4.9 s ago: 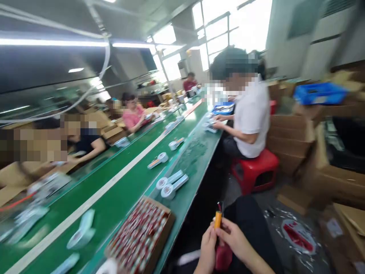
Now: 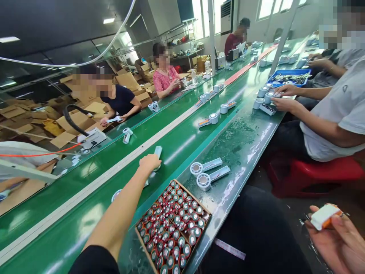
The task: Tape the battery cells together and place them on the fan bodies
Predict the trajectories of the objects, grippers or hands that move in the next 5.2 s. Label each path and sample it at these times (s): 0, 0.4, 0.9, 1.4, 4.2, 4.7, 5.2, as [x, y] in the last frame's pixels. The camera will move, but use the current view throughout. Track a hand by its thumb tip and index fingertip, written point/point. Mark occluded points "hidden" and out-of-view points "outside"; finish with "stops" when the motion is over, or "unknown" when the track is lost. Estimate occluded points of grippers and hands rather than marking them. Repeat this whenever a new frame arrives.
white tape roll: hidden hidden hidden hidden [107, 270] [172, 235] [186, 244]
orange battery cell: [328, 218] [222, 147] [204, 145] [204, 149] [205, 121] stops
light blue fan body: [155, 158] [192, 152] [195, 152] [194, 150] [209, 127] stops
left hand: [166, 160]/[161, 158] [192, 155]/[191, 153] [195, 155]/[194, 153] [195, 145]/[193, 144] outside/[116, 269] [180, 270]/[168, 261] [178, 273]/[188, 262]
right hand: [327, 211]/[326, 209] [214, 146]/[219, 138] [197, 146]/[197, 142] [197, 151]/[200, 149] [202, 229]/[217, 226] unknown

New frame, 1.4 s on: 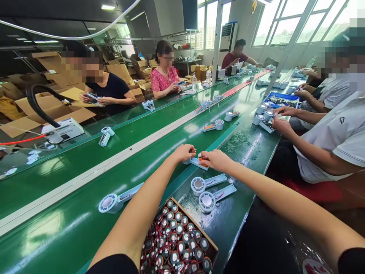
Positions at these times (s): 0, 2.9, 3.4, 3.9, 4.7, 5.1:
white tape roll: hidden outside outside outside [245, 268] [257, 266]
orange battery cell: [202, 161] [207, 131] stops
orange battery cell: hidden hidden hidden hidden outside [301, 256]
light blue fan body: [193, 161] [210, 137] stops
left hand: [197, 155]/[194, 154] outside outside outside outside outside
right hand: [200, 163]/[202, 160] outside/[226, 266] unknown

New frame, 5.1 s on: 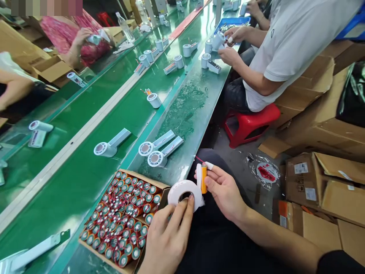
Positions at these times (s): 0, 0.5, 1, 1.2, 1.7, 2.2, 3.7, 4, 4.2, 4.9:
white tape roll: [184, 196] [180, 196] [184, 190] [177, 198] [91, 238] [91, 238] [91, 238] [107, 238] [112, 247] [154, 241]
orange battery cell: [204, 179] [204, 178] [209, 179] [203, 168] [242, 156] hidden [99, 132] stops
light blue fan body: [111, 145] [111, 145] [111, 145] [111, 145] [111, 145] [127, 133] [103, 138] stops
left hand: [186, 216]/[192, 202] [194, 208]/[186, 195] [195, 198]/[192, 190] [184, 203]/[178, 196] [103, 178]/[104, 172] [135, 138]/[133, 136] [116, 144]/[113, 133] [110, 267]/[107, 244] [112, 267]/[113, 256] [135, 266]/[148, 258]
right hand: [206, 178]/[202, 166] [203, 181]/[205, 170] [205, 182]/[212, 167] [209, 166]/[216, 152] [244, 153]/[248, 145] unknown

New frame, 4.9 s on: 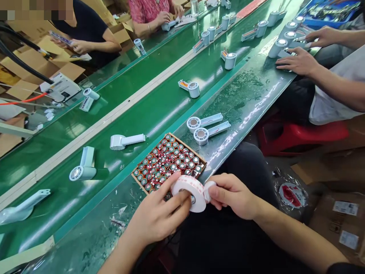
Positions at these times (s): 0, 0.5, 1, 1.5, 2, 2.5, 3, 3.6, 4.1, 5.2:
white tape roll: [189, 193] [168, 185] [146, 177] [176, 173] [202, 177] [218, 167] [209, 194] [154, 159] stops
orange battery cell: hidden hidden hidden [217, 167] [234, 156] [255, 140] [317, 94] [278, 145] [230, 89] [183, 96]
light blue fan body: [126, 141] [126, 141] [126, 141] [126, 141] [126, 141] [126, 141] [126, 141] [138, 118] [178, 105] [178, 100]
right hand: [211, 190]/[216, 208] [218, 257]/[221, 247] [193, 174]/[202, 170] [231, 154]/[216, 152] [221, 167]/[209, 148] [236, 147]/[236, 137] [282, 117]/[289, 112] [279, 149]/[278, 140] [232, 104]/[236, 94] [188, 111]/[187, 104]

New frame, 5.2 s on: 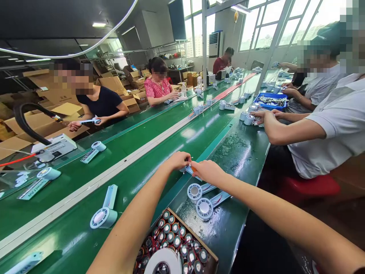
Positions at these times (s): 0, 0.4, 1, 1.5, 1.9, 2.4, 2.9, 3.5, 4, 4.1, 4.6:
white tape roll: [163, 264] [163, 264] [163, 264] outside outside outside outside outside outside outside outside
orange battery cell: [192, 167] [192, 169] [199, 167] [208, 163] stops
orange battery cell: hidden hidden hidden hidden hidden hidden hidden outside [227, 273] [228, 271] [251, 242]
light blue fan body: [187, 169] [187, 170] [188, 163] [204, 171] stops
left hand: [193, 164]/[189, 163] [194, 162]/[191, 161] [190, 157]/[186, 156] outside/[173, 259] outside outside outside outside outside outside outside
right hand: [194, 175]/[193, 167] [194, 175]/[192, 168] [192, 172]/[191, 165] [281, 255]/[272, 246] outside outside outside outside outside/[218, 268] outside/[216, 264] [249, 251]/[246, 222]

